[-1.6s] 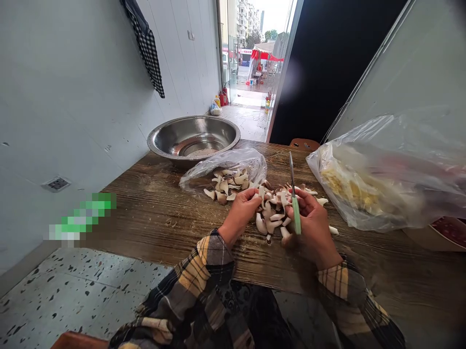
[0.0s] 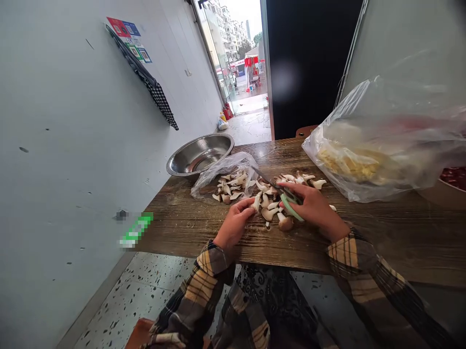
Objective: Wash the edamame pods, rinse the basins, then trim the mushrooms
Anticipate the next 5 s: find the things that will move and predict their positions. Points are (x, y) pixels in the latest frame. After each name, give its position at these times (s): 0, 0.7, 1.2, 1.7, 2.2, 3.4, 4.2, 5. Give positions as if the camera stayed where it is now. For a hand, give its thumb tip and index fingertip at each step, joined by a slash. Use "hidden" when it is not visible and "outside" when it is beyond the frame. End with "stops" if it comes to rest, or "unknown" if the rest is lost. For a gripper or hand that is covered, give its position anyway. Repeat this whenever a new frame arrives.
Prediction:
green-handled scissors: (280, 193) (282, 210) (289, 199) (264, 200) (258, 202) (270, 199) (268, 202) (266, 202)
right hand: (281, 201)/(277, 183) (283, 222)/(275, 203) (281, 211)/(283, 193) (263, 207)/(262, 193) (261, 213)/(259, 199) (261, 211)/(268, 196) (260, 213)/(265, 196) (259, 214)/(264, 197)

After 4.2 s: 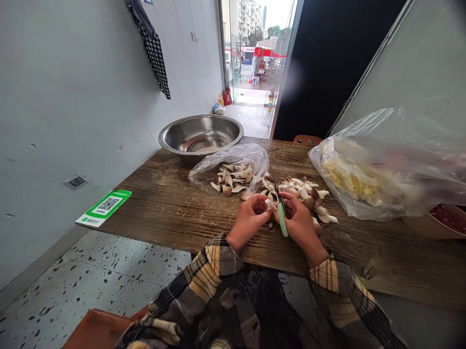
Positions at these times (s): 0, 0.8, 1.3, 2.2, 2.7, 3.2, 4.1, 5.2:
green-handled scissors: (279, 202) (277, 202) (312, 189) (309, 189) (302, 193) (310, 236) (311, 229) (295, 230)
oyster mushroom: (270, 206) (270, 204) (231, 174) hidden hidden hidden hidden hidden
oyster mushroom: hidden hidden (250, 197) (251, 195) (255, 193) (280, 215) (277, 226) (287, 234)
left hand: (275, 210)/(271, 203) (274, 211)/(270, 202) (232, 178)/(231, 167) (249, 197)/(253, 198) (258, 194)/(254, 193) (282, 218)/(280, 213) (283, 231)/(281, 220) (290, 242)/(291, 241)
right hand: (270, 212)/(275, 195) (269, 213)/(274, 196) (301, 194)/(306, 186) (299, 195)/(306, 184) (294, 201)/(301, 187) (311, 250)/(305, 226) (304, 239)/(306, 219) (287, 241)/(293, 221)

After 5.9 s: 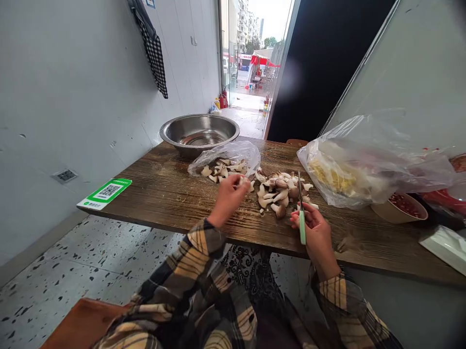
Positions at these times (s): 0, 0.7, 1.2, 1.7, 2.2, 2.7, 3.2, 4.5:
green-handled scissors: (301, 209) (302, 213) (298, 213) (296, 212) (285, 226) (287, 229) (289, 231) (284, 208)
oyster mushroom: hidden (255, 188) (252, 191) (260, 191) (260, 209) (264, 210) (265, 212) (276, 212)
left hand: (250, 182)/(248, 182) (257, 190)/(255, 183) (248, 192)/(251, 188) (259, 192)/(260, 192) (268, 208)/(268, 209) (271, 210)/(271, 212) (271, 211)/(268, 213) (278, 220)/(276, 208)
right hand: (293, 215)/(298, 204) (295, 219)/(301, 208) (294, 219)/(299, 208) (292, 221)/(297, 208) (282, 239)/(281, 215) (284, 240)/(281, 218) (286, 241)/(283, 222) (276, 220)/(282, 202)

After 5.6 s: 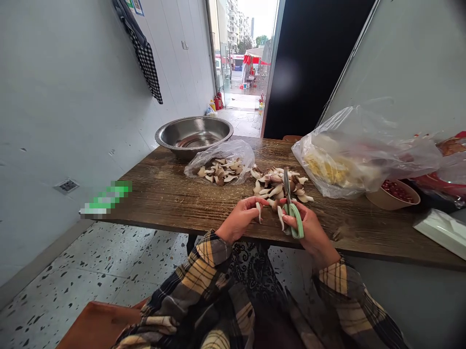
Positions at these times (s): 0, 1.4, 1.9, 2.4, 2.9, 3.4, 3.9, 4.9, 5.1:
green-handled scissors: (290, 203) (296, 206) (288, 213) (284, 220) (283, 222) (291, 214) (287, 203) (284, 207) (291, 204)
oyster mushroom: hidden (255, 181) (253, 192) (259, 199) (259, 205) (260, 201) (269, 203) (273, 214) (271, 209)
left hand: (267, 214)/(272, 207) (258, 186)/(255, 187) (255, 192)/(256, 190) (262, 201)/(267, 200) (268, 205)/(267, 212) (268, 205)/(266, 202) (271, 208)/(269, 199) (275, 216)/(276, 213) (268, 208)/(268, 207)
right hand: (278, 216)/(279, 203) (291, 212)/(296, 201) (285, 221)/(287, 204) (282, 233)/(279, 210) (281, 233)/(277, 214) (286, 222)/(286, 208) (275, 212)/(284, 196) (276, 214)/(277, 203) (281, 213)/(280, 203)

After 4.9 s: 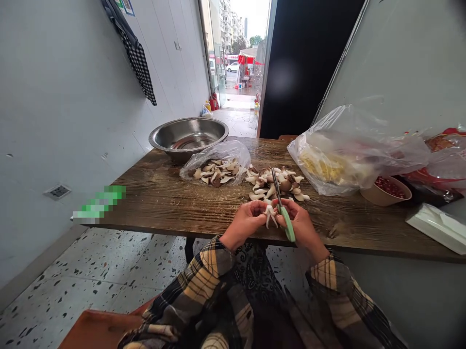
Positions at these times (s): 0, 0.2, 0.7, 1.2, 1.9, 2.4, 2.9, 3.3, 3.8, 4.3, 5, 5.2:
green-handled scissors: (281, 207) (287, 204) (293, 207) (297, 206) (289, 208) (283, 219) (286, 224) (284, 204) (276, 206) (277, 208) (280, 207) (282, 207)
oyster mushroom: hidden hidden (255, 197) (258, 196) (256, 192) (259, 200) (261, 206) (269, 205) (269, 209) stops
left hand: (272, 216)/(272, 213) (265, 208)/(265, 207) (246, 181)/(243, 180) (254, 192)/(255, 193) (258, 194)/(257, 193) (262, 205)/(261, 200) (264, 210)/(262, 209) (274, 209)/(268, 208) (271, 216)/(269, 214) (270, 219)/(269, 218) (275, 216)/(271, 219) (267, 215)/(267, 217)
right hand: (273, 214)/(273, 203) (277, 213)/(277, 203) (284, 212)/(288, 201) (289, 210)/(294, 200) (282, 215)/(287, 201) (279, 228)/(277, 208) (284, 232)/(281, 218) (274, 215)/(279, 197) (270, 216)/(272, 200) stops

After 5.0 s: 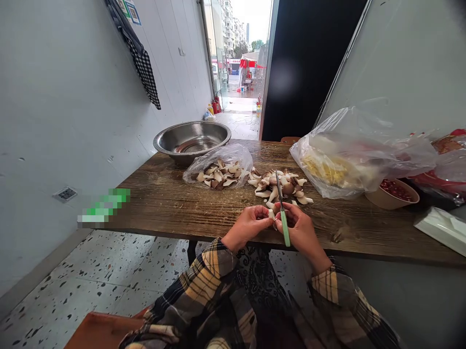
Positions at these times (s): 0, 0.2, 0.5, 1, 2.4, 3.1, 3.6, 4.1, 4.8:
green-handled scissors: (282, 210) (284, 210) (285, 208) (319, 207) (295, 204) (283, 209) (294, 208) (317, 208) (320, 207)
oyster mushroom: (272, 216) (270, 216) (272, 214) (220, 167) hidden hidden hidden hidden hidden
oyster mushroom: hidden hidden hidden hidden (271, 210) (275, 218) (280, 220) (236, 171) hidden
left hand: (278, 220)/(273, 222) (270, 218)/(269, 220) (278, 214)/(278, 216) (225, 172)/(224, 164) (274, 212)/(271, 206) (273, 223)/(274, 221) (281, 218)/(282, 213) (243, 176)/(240, 172) (283, 194)/(276, 194)
right hand: (272, 221)/(274, 206) (275, 220)/(277, 206) (274, 218)/(278, 205) (308, 210)/(310, 203) (283, 217)/(290, 197) (274, 223)/(278, 204) (283, 220)/(285, 204) (304, 212)/(307, 205) (308, 210)/(309, 204)

